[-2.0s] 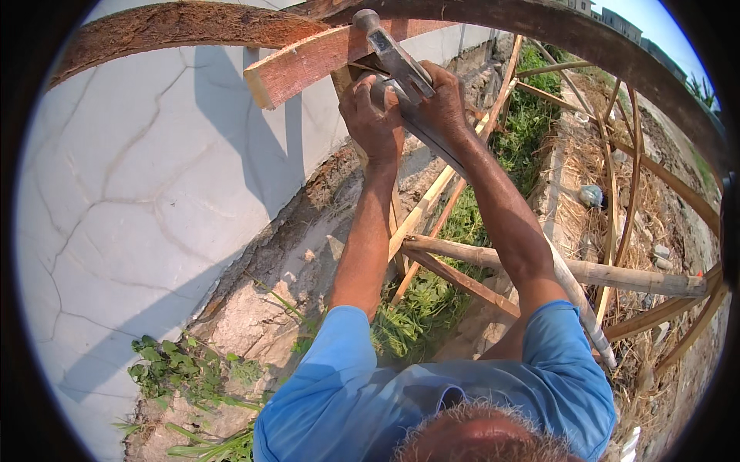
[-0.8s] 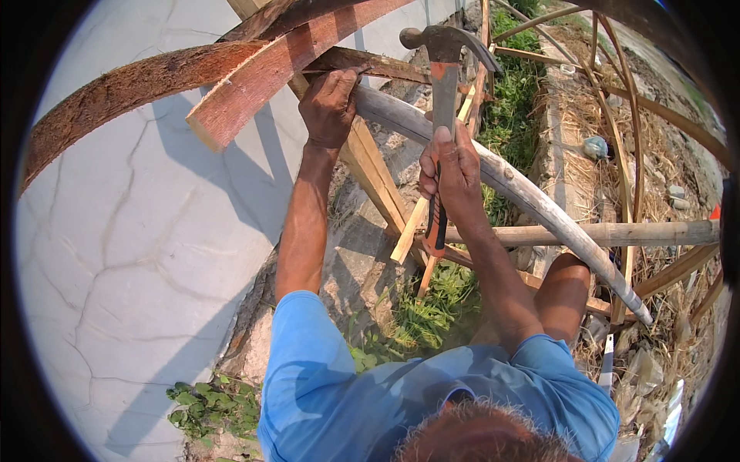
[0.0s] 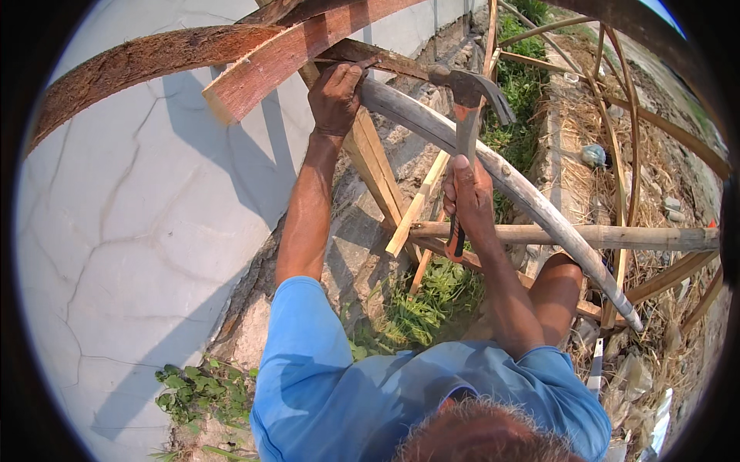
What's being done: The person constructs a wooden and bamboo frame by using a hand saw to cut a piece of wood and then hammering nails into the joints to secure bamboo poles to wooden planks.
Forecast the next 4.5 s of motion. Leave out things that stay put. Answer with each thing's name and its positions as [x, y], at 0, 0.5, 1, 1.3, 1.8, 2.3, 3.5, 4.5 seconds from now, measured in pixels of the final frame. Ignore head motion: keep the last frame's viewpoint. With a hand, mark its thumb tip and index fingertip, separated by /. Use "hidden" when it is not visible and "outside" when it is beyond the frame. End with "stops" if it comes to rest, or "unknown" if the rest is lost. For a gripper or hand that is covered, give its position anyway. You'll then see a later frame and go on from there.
claw hammer with orange and black handle: [465, 144] [501, 168] [514, 164] [522, 161] [501, 132] [545, 145] [443, 127] [596, 190]
left hand: [354, 81]/[359, 69] [362, 99]/[338, 91] [374, 96]/[407, 98] [361, 101]/[400, 94] [349, 99]/[406, 92] [347, 101]/[406, 92] [352, 101]/[401, 88] [354, 101]/[418, 92]
right hand: [458, 160]/[448, 170] [501, 195]/[522, 172] [504, 188]/[520, 170] [507, 175]/[512, 163] [492, 173]/[467, 177] [543, 178]/[488, 177] [455, 157]/[431, 188] [588, 217]/[531, 186]

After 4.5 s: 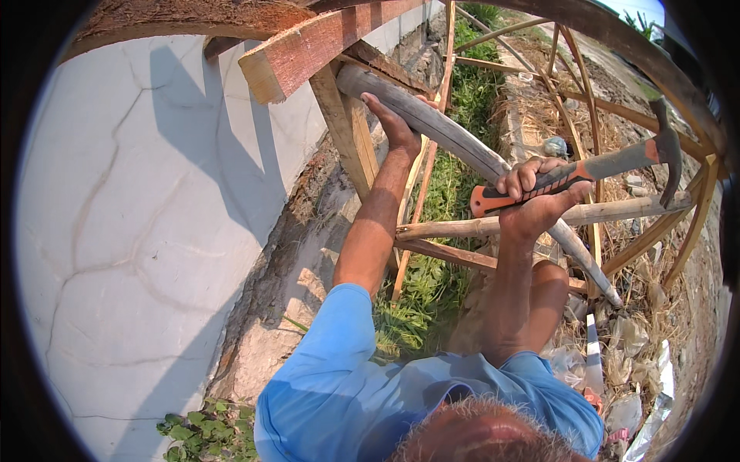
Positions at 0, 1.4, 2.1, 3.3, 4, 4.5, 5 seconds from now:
claw hammer with orange and black handle: [595, 169] [413, 124] [411, 123] [617, 357] [606, 309] stops
left hand: [355, 101]/[414, 95] [357, 100]/[415, 98] [348, 103]/[400, 91] [430, 134]/[423, 122] [448, 125]/[453, 127] [449, 130]/[426, 125] [574, 242]/[566, 233]
right hand: [591, 191]/[543, 171] [434, 138]/[420, 176] [430, 137]/[420, 174] [604, 372]/[597, 381] [593, 312]/[588, 316] stops

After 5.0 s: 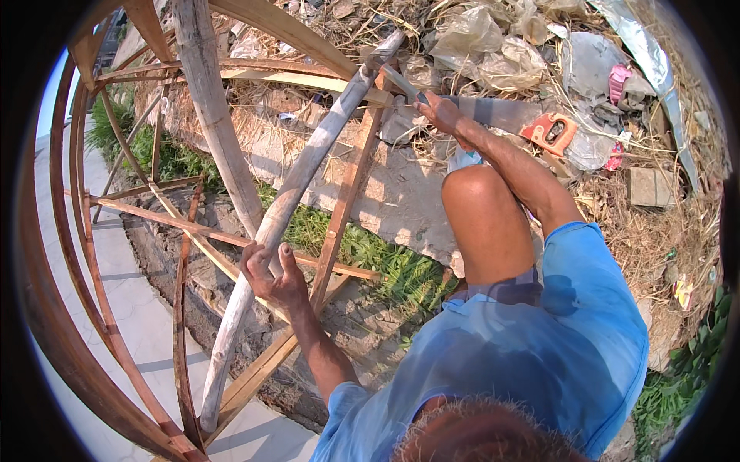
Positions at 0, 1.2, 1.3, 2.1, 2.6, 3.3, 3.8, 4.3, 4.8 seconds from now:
claw hammer with orange and black handle: [412, 92] [617, 182] [613, 186] [579, 173] [579, 173] hidden hidden [671, 196] [440, 86]
left hand: [276, 251]/[268, 259] [302, 190]/[286, 181] [302, 189]/[286, 181] [259, 186]/[270, 185] [257, 177]/[265, 180] [468, 105]/[475, 98] [366, 57]/[362, 58] [369, 63]/[362, 65] [368, 63]/[365, 65]
right hand: [417, 106]/[422, 101] [611, 153]/[611, 159] [607, 167]/[607, 173] [486, 182]/[488, 177] [486, 172]/[490, 173] [533, 103]/[528, 98] [566, 226]/[569, 227] [657, 219]/[659, 219] [425, 100]/[433, 108]

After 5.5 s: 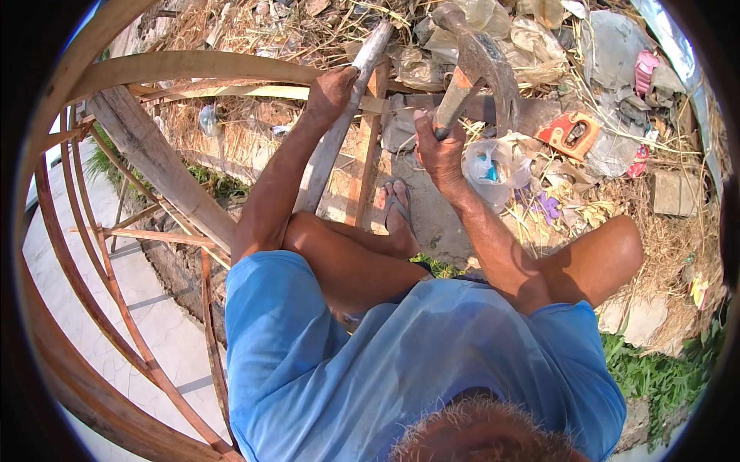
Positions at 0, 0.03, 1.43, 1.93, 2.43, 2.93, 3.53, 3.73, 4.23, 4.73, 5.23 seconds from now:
claw hammer with orange and black handle: [456, 98] [444, 97] [404, 102] [421, 88] [497, 68] [549, 101] [393, 114] [400, 105] [572, 94] [568, 103] [569, 170]
hand saw with orange handle: [520, 115] [520, 115] [520, 115] [520, 115] [520, 115] [520, 115] [520, 115] [520, 115] [520, 115] [520, 115] [499, 110]
left hand: [354, 79]/[356, 75] [354, 79]/[356, 75] [352, 132]/[336, 113] [354, 133]/[333, 116] [353, 134]/[331, 117] [355, 133]/[335, 117] [354, 130]/[333, 113] [353, 127]/[333, 112] [356, 119]/[334, 93] [491, 177]/[481, 163] [483, 157]/[477, 153]
right hand: [415, 119]/[419, 116] [412, 126]/[417, 122] [406, 133]/[412, 137] [406, 125]/[414, 134] [429, 93]/[436, 107] [422, 86]/[430, 103] [399, 142]/[405, 145] [396, 138]/[401, 140] [493, 54]/[493, 33] [555, 109]/[559, 98] [552, 164]/[554, 149]

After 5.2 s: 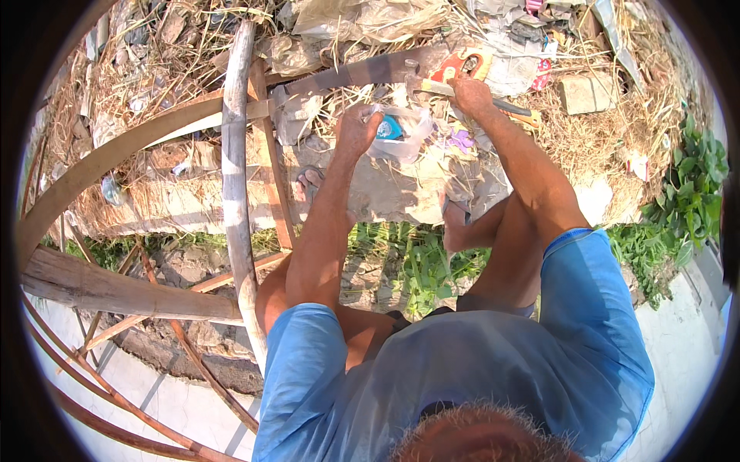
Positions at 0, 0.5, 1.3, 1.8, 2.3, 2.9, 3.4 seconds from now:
claw hammer with orange and black handle: [472, 98] [493, 113] hidden hidden hidden hidden hidden
hand saw with orange handle: [387, 68] [408, 73] [635, 131] [704, 185] hidden hidden hidden
clear plastic bag with blue nail box: [395, 131] [402, 139] outside [531, 353] hidden hidden hidden
left hand: [383, 116]/[376, 114] [406, 154]/[406, 151] [266, 286]/[244, 264] [346, 216]/[340, 216] unknown
right hand: [454, 99]/[452, 85] [470, 107]/[465, 100] [581, 277]/[578, 269] [648, 224]/[642, 220] unknown

